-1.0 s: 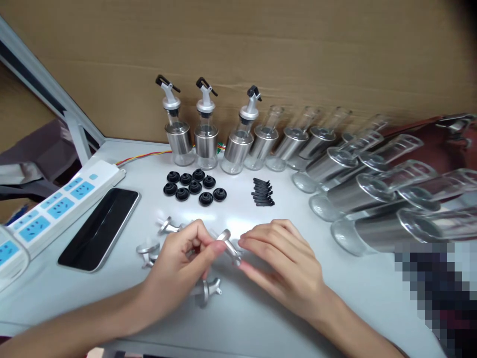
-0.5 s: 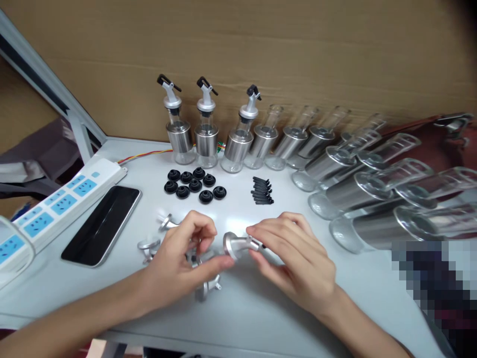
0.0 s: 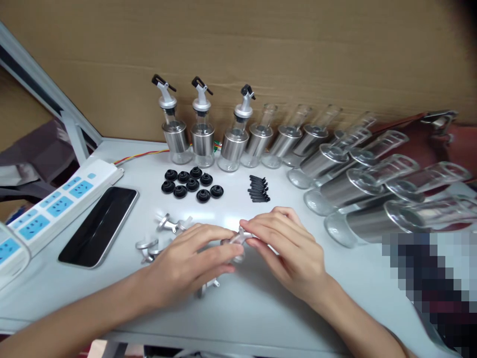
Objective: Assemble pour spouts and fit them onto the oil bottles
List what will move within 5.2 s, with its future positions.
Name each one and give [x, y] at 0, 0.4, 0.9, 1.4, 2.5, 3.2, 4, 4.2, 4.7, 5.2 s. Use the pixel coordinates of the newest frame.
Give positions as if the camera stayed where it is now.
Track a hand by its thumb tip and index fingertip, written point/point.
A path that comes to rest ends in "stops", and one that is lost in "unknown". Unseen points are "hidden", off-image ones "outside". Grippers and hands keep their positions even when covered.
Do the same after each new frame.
left hand: [231, 266]/[241, 252] [231, 261]/[240, 250] [230, 263]/[244, 258] [226, 257]/[243, 256] [223, 252]/[243, 251] [225, 260]/[243, 258] [224, 262]/[241, 259] [225, 265]/[242, 258] [224, 265]/[241, 258] [222, 252]/[244, 249]
right hand: [248, 237]/[239, 228] [251, 235]/[242, 233] [277, 212]/[271, 216] [270, 224]/[258, 232] [260, 235]/[260, 234] [264, 242]/[266, 249] [264, 242]/[260, 247] [263, 241]/[258, 246] [263, 242]/[256, 249] [248, 239]/[249, 239]

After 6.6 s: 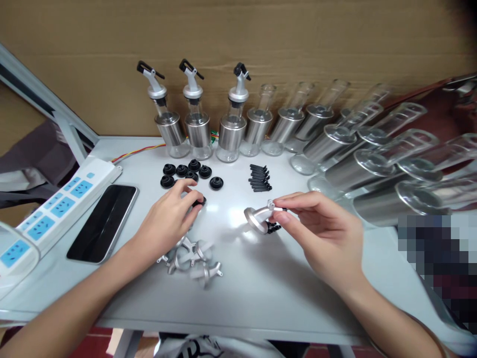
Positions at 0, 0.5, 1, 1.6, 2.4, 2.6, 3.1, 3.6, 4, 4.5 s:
silver pour spout body: [259, 217] [261, 215] [251, 227] [245, 225] [246, 235] [245, 235] [243, 242] [242, 245] [244, 251] [240, 245]
black ribbed rubber stopper: [199, 201] [216, 216] [228, 238] [227, 227] [228, 235] [228, 235] [228, 240] [230, 244] [232, 250] [227, 247]
left hand: [198, 203]/[199, 203] [210, 215]/[214, 211] [222, 236]/[223, 227] [226, 248]/[223, 225] [224, 247]/[221, 231] [224, 247]/[223, 230] [228, 253]/[219, 241] [227, 253]/[230, 245] [222, 261]/[240, 250] [225, 258]/[231, 245]
right hand: [272, 211]/[274, 208] [273, 212]/[277, 208] [263, 226]/[262, 217] [257, 228]/[256, 221] [252, 239]/[252, 237] [250, 241]/[252, 243] [256, 242]/[252, 262] [244, 251]/[248, 254] [246, 252]/[252, 247] [238, 249]/[242, 249]

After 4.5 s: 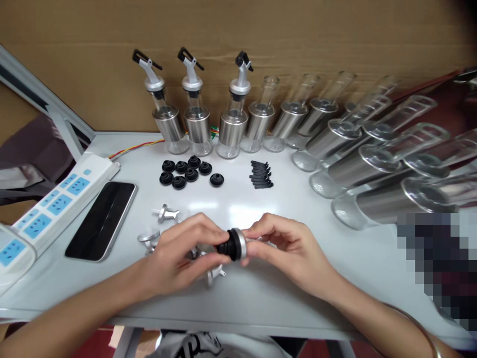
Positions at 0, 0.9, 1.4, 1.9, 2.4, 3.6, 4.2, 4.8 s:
silver pour spout body: [242, 244] [237, 230] [234, 237] [231, 238] [231, 236] [232, 244] [231, 246] [231, 242]
black ribbed rubber stopper: [230, 246] [237, 245] [235, 252] [233, 254] [233, 250] [233, 264] [232, 264] [232, 256]
left hand: [227, 257]/[232, 244] [227, 250]/[233, 231] [224, 259]/[236, 236] [220, 261]/[234, 234] [221, 258]/[237, 231] [218, 271]/[229, 262] [216, 271]/[213, 262] [218, 265]/[223, 249]
right hand: [240, 248]/[244, 247] [241, 251]/[229, 228] [242, 262]/[230, 239] [242, 265]/[229, 244] [244, 263]/[233, 245] [248, 274]/[242, 270] [247, 272]/[240, 272] [242, 264]/[231, 252]

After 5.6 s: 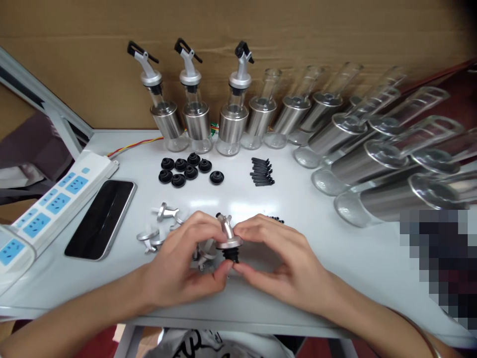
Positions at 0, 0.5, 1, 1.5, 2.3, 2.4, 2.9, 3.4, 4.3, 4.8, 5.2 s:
silver pour spout body: [229, 237] [236, 233] [237, 234] [239, 235] [247, 240] [248, 247] [253, 249] [253, 251] [240, 242] [238, 246] [241, 247]
small black nozzle tip: [219, 216] [226, 208] [232, 216] [233, 217] [243, 222] [247, 225] [252, 231] [253, 234] hidden hidden hidden
black ribbed rubber stopper: [231, 254] [237, 250] [234, 257] [235, 256] [238, 266] [236, 264] [241, 271] [241, 275] [234, 266] stops
black flip lever cap: [265, 184] [265, 184] [265, 184] [265, 184] [261, 232] [268, 231] [257, 234] [258, 236] [244, 221] [240, 223] [242, 228]
left hand: [225, 256]/[231, 244] [227, 249]/[238, 227] [229, 253]/[244, 245] [229, 253]/[244, 246] [235, 264]/[253, 251] [238, 271]/[251, 246] [237, 262]/[251, 254] [242, 272]/[253, 258] [230, 261]/[236, 248] [231, 262]/[235, 251] [229, 252]/[258, 241]
right hand: [233, 263]/[235, 247] [242, 252]/[244, 239] [243, 247]/[244, 236] [264, 203]/[265, 188] [256, 224]/[258, 221] [258, 223]/[259, 220] [254, 229]/[254, 224] [252, 234]/[258, 231] [240, 274]/[244, 230] [244, 264]/[237, 233] [243, 259]/[235, 233]

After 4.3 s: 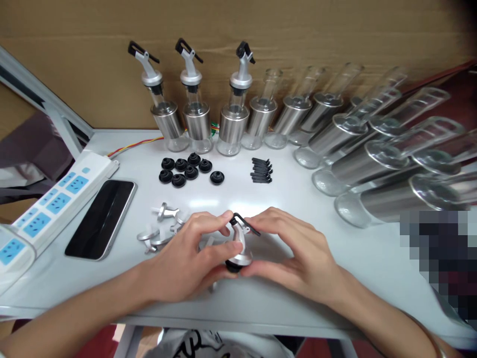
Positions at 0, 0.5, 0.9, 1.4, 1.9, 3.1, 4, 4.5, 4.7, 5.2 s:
silver pour spout body: [240, 243] [238, 246] [241, 248] [242, 248] [242, 239] [237, 233] [276, 192] [326, 174] [332, 175] [358, 181]
black ribbed rubber stopper: [234, 266] [234, 270] [234, 268] [235, 265] [236, 262] [233, 254] [274, 213] [312, 191] [320, 193] [341, 200]
black flip lever cap: [244, 222] [240, 223] [242, 229] [248, 233] [245, 220] [238, 216] [291, 167] [352, 144] [366, 146] [402, 150]
left hand: [230, 261]/[236, 248] [231, 262]/[235, 251] [229, 252]/[258, 242] [226, 246]/[239, 256] [225, 251]/[238, 245] [223, 251]/[241, 240] [270, 240]/[300, 177] [236, 104]/[243, 19] [222, 103]/[239, 33] [273, 89]/[289, 45]
right hand: [240, 274]/[244, 230] [244, 265]/[237, 234] [243, 260]/[235, 234] [245, 259]/[243, 236] [242, 258]/[249, 230] [246, 246]/[241, 226] [279, 220]/[281, 203] [316, 201]/[316, 179] [322, 203]/[326, 183] [337, 210]/[367, 190]

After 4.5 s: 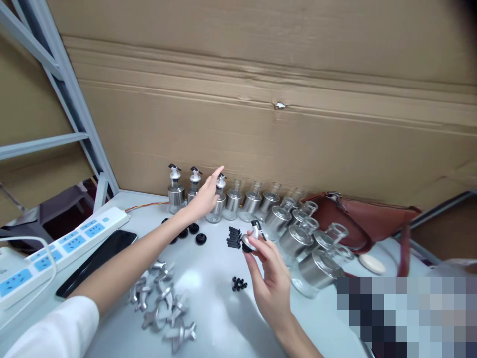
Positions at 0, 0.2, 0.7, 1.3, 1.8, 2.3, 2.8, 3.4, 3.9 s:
silver pour spout body: [252, 239] [252, 239] [258, 242] [284, 250] [245, 256] [235, 266] [234, 264] [231, 265] [231, 271]
black ribbed rubber stopper: [247, 248] [248, 248] [253, 251] [275, 256] [238, 265] [228, 280] [227, 279] [226, 281] [224, 285]
black flip lever cap: [258, 226] [260, 227] [266, 230] [296, 239] [255, 236] [240, 246] [239, 247] [239, 248] [238, 253]
glass oil bottle with steel sleeve: [233, 203] [233, 203] [234, 203] [228, 270] [222, 288] [221, 292] [221, 294] [220, 296] [221, 301]
left hand: [219, 194]/[223, 166] [212, 192]/[222, 169] [239, 190]/[245, 174] [236, 247]/[232, 221] [230, 295]/[225, 253] [227, 304]/[229, 260] [227, 308]/[230, 270] [230, 304]/[233, 266] [227, 309]/[232, 279]
right hand: [251, 255]/[246, 241] [252, 256]/[247, 242] [257, 259]/[254, 244] [273, 264]/[289, 245] [238, 292]/[248, 248] [227, 294]/[228, 258] [227, 298]/[227, 260] [230, 295]/[227, 256] [230, 301]/[224, 263]

